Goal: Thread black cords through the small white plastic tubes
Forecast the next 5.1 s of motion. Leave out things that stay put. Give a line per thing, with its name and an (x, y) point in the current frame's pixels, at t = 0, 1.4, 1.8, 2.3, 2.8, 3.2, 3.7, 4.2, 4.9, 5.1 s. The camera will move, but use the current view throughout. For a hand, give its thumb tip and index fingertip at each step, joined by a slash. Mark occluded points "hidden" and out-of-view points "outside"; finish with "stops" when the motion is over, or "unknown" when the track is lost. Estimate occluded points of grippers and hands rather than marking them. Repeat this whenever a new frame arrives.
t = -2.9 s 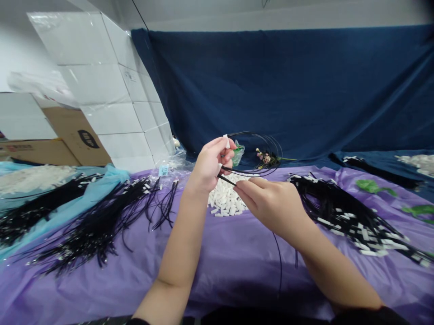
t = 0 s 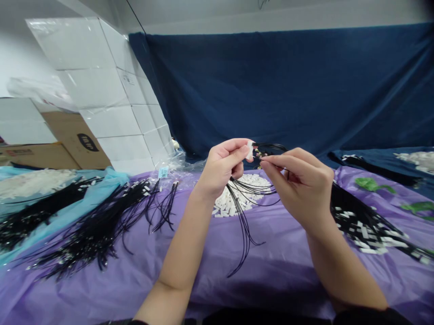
black cord bundle with white connectors: (254, 187) (256, 188) (249, 174) (243, 169) (239, 172) (250, 174) (253, 177) (254, 184) stops
left hand: (254, 145)/(256, 147) (257, 149)/(256, 148) (230, 135)/(232, 138) (228, 132)/(229, 136) (233, 137)/(234, 140) (235, 138)/(236, 142) (236, 138)/(237, 142) (248, 143)/(250, 145) (252, 145)/(255, 144) (251, 145)/(254, 144)
right hand: (267, 164)/(263, 163) (265, 165)/(263, 163) (269, 175)/(271, 174) (238, 182)/(235, 187) (241, 176)/(238, 173) (280, 141)/(275, 142) (358, 124)/(336, 121) (261, 162)/(259, 165) stops

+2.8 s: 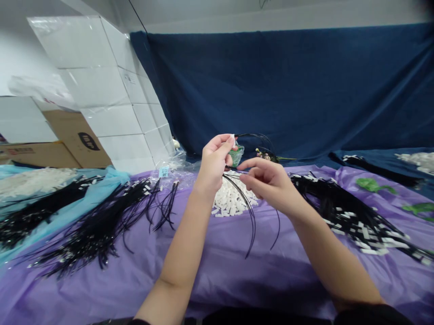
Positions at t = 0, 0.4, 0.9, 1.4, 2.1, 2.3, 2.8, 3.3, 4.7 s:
black cord bundle with white connectors: (241, 172) (251, 173) (254, 177) (255, 183) (256, 184) (256, 184) (257, 186) (257, 188) (252, 175)
left hand: (235, 136)/(235, 140) (237, 138)/(238, 142) (237, 138)/(238, 142) (250, 143)/(251, 144) (253, 144)/(256, 143) (252, 144)/(256, 143) (255, 147)/(258, 147) (257, 148)/(259, 149) (233, 133)/(235, 137)
right hand: (243, 176)/(239, 173) (281, 140)/(277, 142) (361, 124)/(339, 121) (262, 162)/(261, 165) (262, 164)/(261, 167) (263, 163)/(261, 164) (265, 162)/(263, 166) (264, 161)/(264, 166) (267, 185)/(271, 193)

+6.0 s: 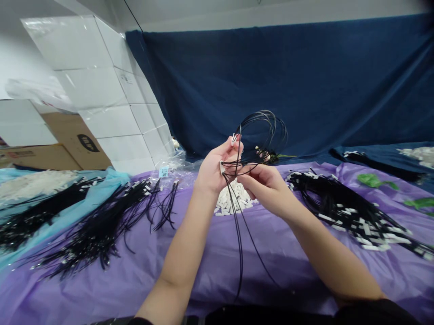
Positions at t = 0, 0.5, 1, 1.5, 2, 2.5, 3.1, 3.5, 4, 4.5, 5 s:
black cord bundle with white connectors: (248, 165) (241, 154) (248, 168) (254, 180) (255, 182) (256, 184) (256, 185) (256, 186) (257, 187) (247, 171) (242, 168)
left hand: (233, 137)/(240, 137) (212, 131)/(216, 134) (219, 129)/(222, 132) (243, 137)/(248, 137) (248, 139)/(252, 140) (252, 141)/(257, 141) (253, 141)/(255, 144) (254, 142)/(256, 145) (261, 145)/(259, 148) (227, 133)/(229, 136) (222, 132)/(225, 134)
right hand: (236, 176)/(237, 183) (299, 189)/(293, 197) outside/(416, 171) (268, 161)/(262, 159) (265, 160)/(261, 163) (269, 160)/(262, 164) (269, 160)/(263, 165) (268, 159)/(261, 166) (267, 160)/(261, 169) (258, 178)/(257, 181) (239, 180)/(238, 185)

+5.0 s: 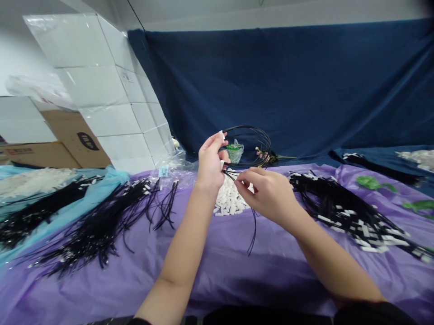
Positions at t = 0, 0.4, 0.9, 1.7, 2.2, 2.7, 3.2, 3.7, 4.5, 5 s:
black cord bundle with white connectors: (243, 169) (240, 171) (246, 173) (255, 178) (258, 181) (259, 181) (258, 185) (259, 186) (242, 156) (238, 152)
left hand: (224, 132)/(226, 134) (231, 135)/(233, 139) (232, 135)/(234, 139) (237, 136)/(238, 141) (245, 136)/(248, 136) (248, 137)/(253, 135) (258, 142)/(259, 140) (258, 141)/(258, 142) (214, 131)/(221, 131) (210, 132)/(217, 133)
right hand: (240, 181)/(239, 185) (245, 170)/(244, 172) (256, 159)/(253, 161) (333, 137)/(326, 135) (273, 162)/(272, 163) (272, 160)/(272, 164) (267, 159)/(266, 159) (264, 159)/(265, 157) (239, 207)/(235, 192) (244, 219)/(241, 208)

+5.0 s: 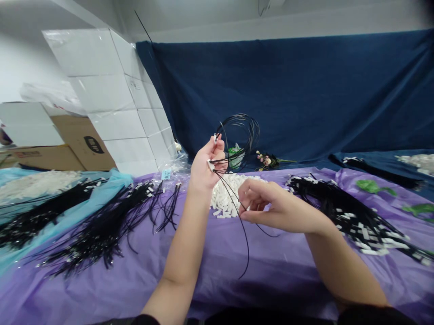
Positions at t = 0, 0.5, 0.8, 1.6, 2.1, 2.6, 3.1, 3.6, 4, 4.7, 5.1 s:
black cord bundle with white connectors: (241, 155) (236, 150) (240, 156) (258, 184) (258, 184) (259, 187) (257, 185) (240, 154) (239, 154) (280, 180) (283, 184)
left hand: (213, 137)/(221, 137) (207, 137)/(214, 137) (211, 135)/(216, 137) (248, 142)/(254, 141) (252, 143)/(257, 142) (258, 147)/(262, 146) (251, 143)/(254, 143) (212, 136)/(216, 139) (212, 138)/(215, 140) (253, 145)/(252, 147) (259, 148)/(257, 148)
right hand: (246, 219)/(244, 208) (371, 187)/(348, 190) (377, 172)/(353, 190) (269, 166)/(265, 168) (271, 166)/(268, 170) (269, 166)/(266, 171) (266, 166)/(263, 163) (245, 195)/(233, 200) (302, 175)/(300, 170) (266, 164)/(265, 164) (272, 163)/(271, 167)

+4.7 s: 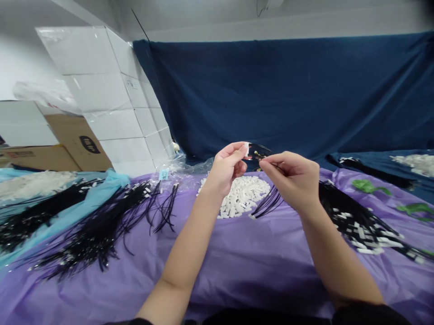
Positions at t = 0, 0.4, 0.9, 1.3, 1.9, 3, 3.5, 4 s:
black cord bundle with white connectors: (277, 181) (280, 184) (280, 184) (282, 186) (283, 193) (287, 185) (299, 197) hidden
left hand: (250, 146)/(249, 147) (256, 148)/(254, 148) (259, 149)/(260, 147) (261, 150)/(260, 147) (260, 149)/(259, 147) (230, 150)/(231, 150) unknown
right hand: (263, 165)/(262, 165) (269, 163)/(268, 167) (271, 162)/(269, 168) (272, 162)/(271, 170) (272, 162)/(271, 168) (266, 156)/(271, 169) (283, 179)/(287, 157) (265, 186)/(264, 174)

